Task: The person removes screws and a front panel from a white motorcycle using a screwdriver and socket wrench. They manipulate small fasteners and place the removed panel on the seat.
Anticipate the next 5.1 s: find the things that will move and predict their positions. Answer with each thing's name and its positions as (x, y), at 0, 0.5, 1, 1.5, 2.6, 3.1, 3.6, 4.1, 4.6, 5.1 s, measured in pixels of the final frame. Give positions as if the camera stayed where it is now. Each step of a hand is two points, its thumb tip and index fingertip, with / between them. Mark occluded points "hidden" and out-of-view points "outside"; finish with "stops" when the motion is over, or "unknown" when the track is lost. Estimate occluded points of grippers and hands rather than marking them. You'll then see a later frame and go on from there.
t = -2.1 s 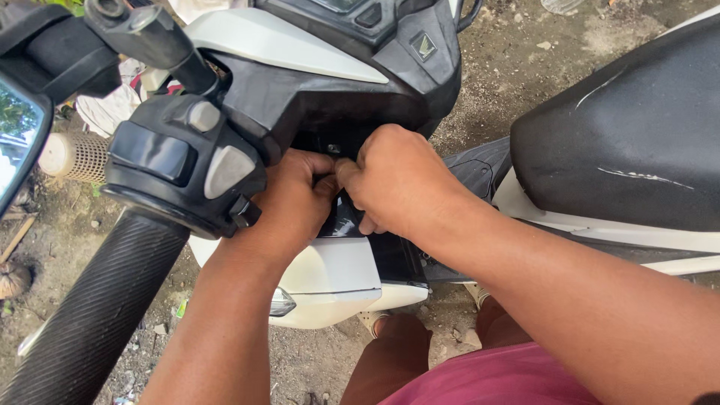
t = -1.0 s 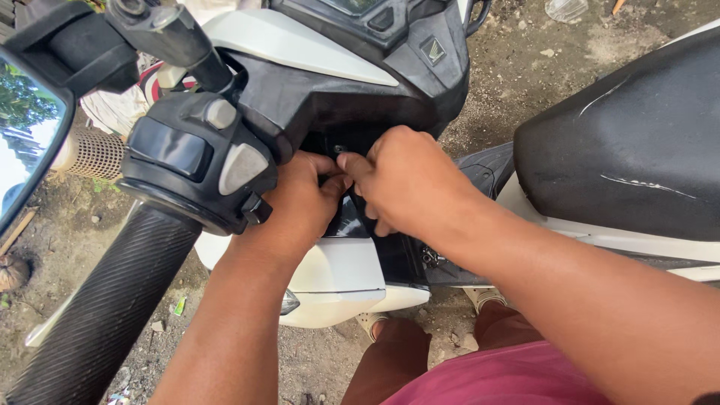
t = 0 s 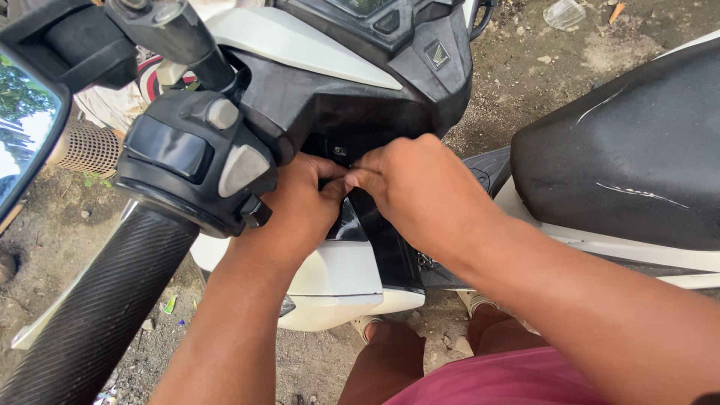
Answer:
small L-shaped hex key: hidden (361, 176) hidden hidden hidden (368, 188) hidden hidden hidden hidden
left hand: (352, 180)/(342, 179) (354, 181)/(354, 173) (351, 187)/(350, 183) (356, 190)/(350, 184) (358, 188)/(346, 181) (360, 196)/(356, 195) (360, 192)/(355, 184) (357, 194)/(345, 189) (355, 194)/(351, 189) (351, 196)/(353, 191)
right hand: (345, 165)/(365, 172) (367, 186)/(372, 192) (361, 175)/(366, 205) (359, 160)/(381, 208) (356, 176)/(378, 183) (373, 192)/(374, 192) (360, 179)/(369, 221) (364, 170)/(399, 222) (366, 186)/(403, 221) (354, 171)/(363, 203)

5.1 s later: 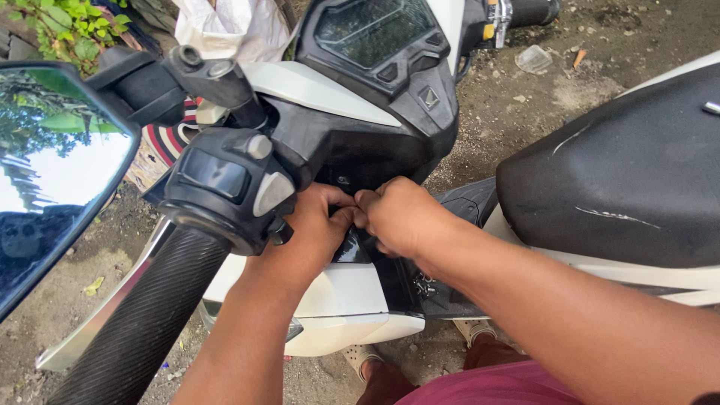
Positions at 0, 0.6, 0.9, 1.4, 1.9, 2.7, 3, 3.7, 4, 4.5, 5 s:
right hand: (353, 192)/(362, 220) (363, 202)/(372, 232) (366, 211)/(368, 208) (360, 206)/(356, 203) (359, 207)/(368, 226) (366, 206)/(355, 201) (359, 187)/(389, 230) (362, 199)/(372, 219) (364, 206)/(356, 192) (372, 207)/(357, 197) (367, 187)/(377, 215)

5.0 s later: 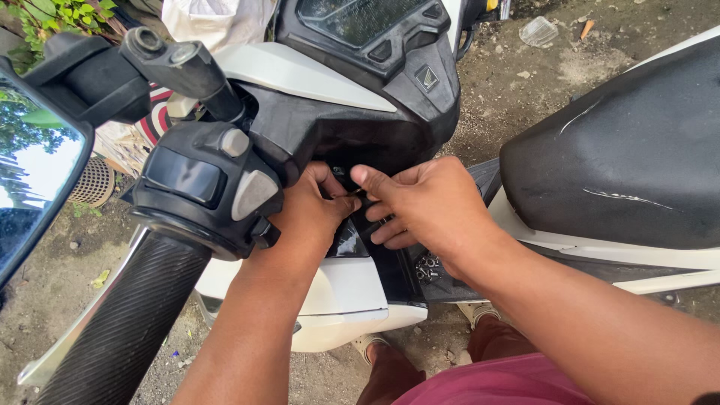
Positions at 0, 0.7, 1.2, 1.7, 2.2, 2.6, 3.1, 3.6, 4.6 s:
small L-shaped hex key: (358, 192) (352, 196) (367, 196) (415, 177) (490, 221) (542, 202) (487, 209) (468, 182) hidden
black and yellow screwdriver: hidden hidden hidden (442, 208) (442, 208) (442, 208) (442, 208) (442, 208) (486, 146)
left hand: (355, 202)/(335, 204) (333, 196)/(337, 196) (339, 201)/(335, 200) (392, 201)/(375, 188) (466, 228)/(452, 241) (461, 244)/(474, 267) (469, 232)/(485, 232) (459, 195)/(468, 200) (460, 191)/(472, 196)
right hand: (361, 177)/(373, 206) (373, 201)/(369, 190) (378, 198)/(369, 187) (434, 172)/(422, 157) (492, 200)/(484, 196) (558, 179)/(550, 183) (492, 218)/(488, 224) (472, 195)/(468, 194) (474, 196)/(466, 201)

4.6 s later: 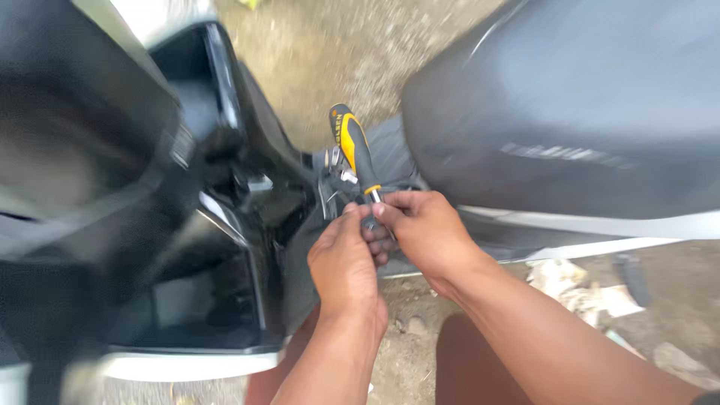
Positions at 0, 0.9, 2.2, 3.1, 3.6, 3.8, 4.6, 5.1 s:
small L-shaped hex key: hidden (636, 189) (685, 176) stops
black and yellow screwdriver: (358, 155) outside outside (665, 141) (682, 143) (680, 146) (702, 138) (701, 135)
bunch of small silver screws: hidden hidden (543, 166) (531, 165) (527, 180) (516, 183) (526, 177) (535, 183)
left hand: (355, 207)/(372, 213) (502, 195)/(488, 180) (503, 186)/(499, 149) (504, 193)/(489, 158) (465, 154)/(470, 135) (454, 161)/(457, 137) (469, 173)/(474, 138) (466, 161)/(476, 151)
right hand: (379, 209)/(371, 215) (683, 203)/(655, 211) (713, 188)/(675, 204) (580, 187)/(573, 198) (594, 189)/(583, 201) (598, 191)/(590, 191) (607, 183)/(598, 188) (614, 178)/(601, 190)

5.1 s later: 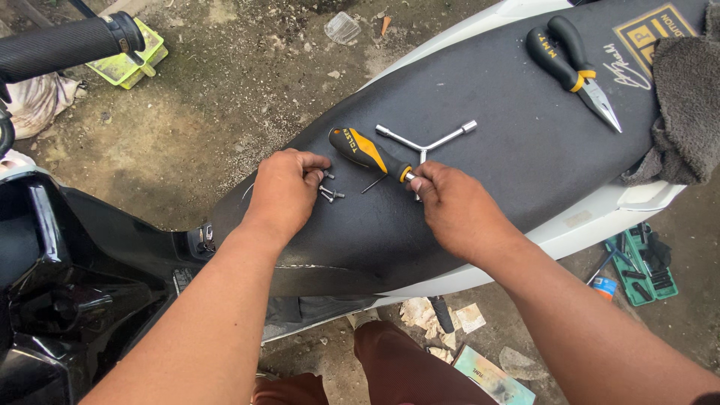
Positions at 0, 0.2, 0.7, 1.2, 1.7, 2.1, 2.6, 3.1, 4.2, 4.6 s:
black and yellow screwdriver: (374, 156) (371, 149) (288, 173) (186, 214) (183, 263) outside outside outside outside outside
metal screwdriver bit: hidden hidden hidden (267, 216) (207, 296) outside hidden hidden hidden outside
left hand: (318, 174)/(326, 164) (320, 175)/(328, 164) (231, 145)/(286, 143) (91, 245)/(143, 202) (156, 265)/(158, 249) outside outside outside unknown
right hand: (414, 178)/(415, 187) (413, 180)/(410, 187) (334, 200)/(329, 207) (294, 225)/(326, 253) (215, 329)/(211, 280) outside outside outside unknown

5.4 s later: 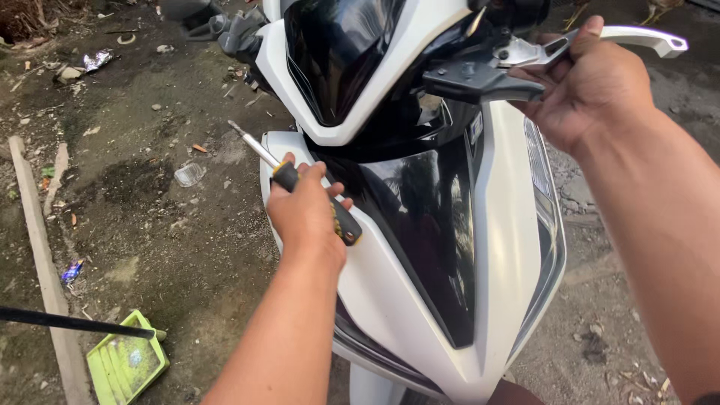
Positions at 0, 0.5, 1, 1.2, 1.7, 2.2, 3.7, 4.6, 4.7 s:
black and yellow screwdriver: (290, 180) (334, 144) (380, 158) (387, 162) (371, 192) (376, 202) (465, 269) (445, 275) (444, 272)
metal screwdriver bit: (235, 127) (292, 65) (345, 83) (360, 87) (335, 130) (345, 133) (455, 206) (417, 215) (417, 210)
motorcycle handlebar with dashboard cowl: (354, 56) (348, 53) (368, 69) (373, 62) (381, 52) (402, 48) stops
left hand: (321, 167)/(294, 154) (368, 126)/(366, 135) (409, 148)/(410, 159) (420, 161)/(388, 135) (400, 176)/(372, 165) (399, 196)/(384, 199) (512, 256)/(411, 262) (499, 256)/(406, 263) (494, 250)/(396, 252)
right hand: (602, 21)/(558, 37) (567, 23)/(534, 35) (540, 49)/(513, 49) (540, 43)/(511, 48) (559, 47)/(515, 75) (426, 220)/(480, 139) (460, 89)/(471, 94) (440, 95)/(447, 93) (447, 101)/(462, 102)

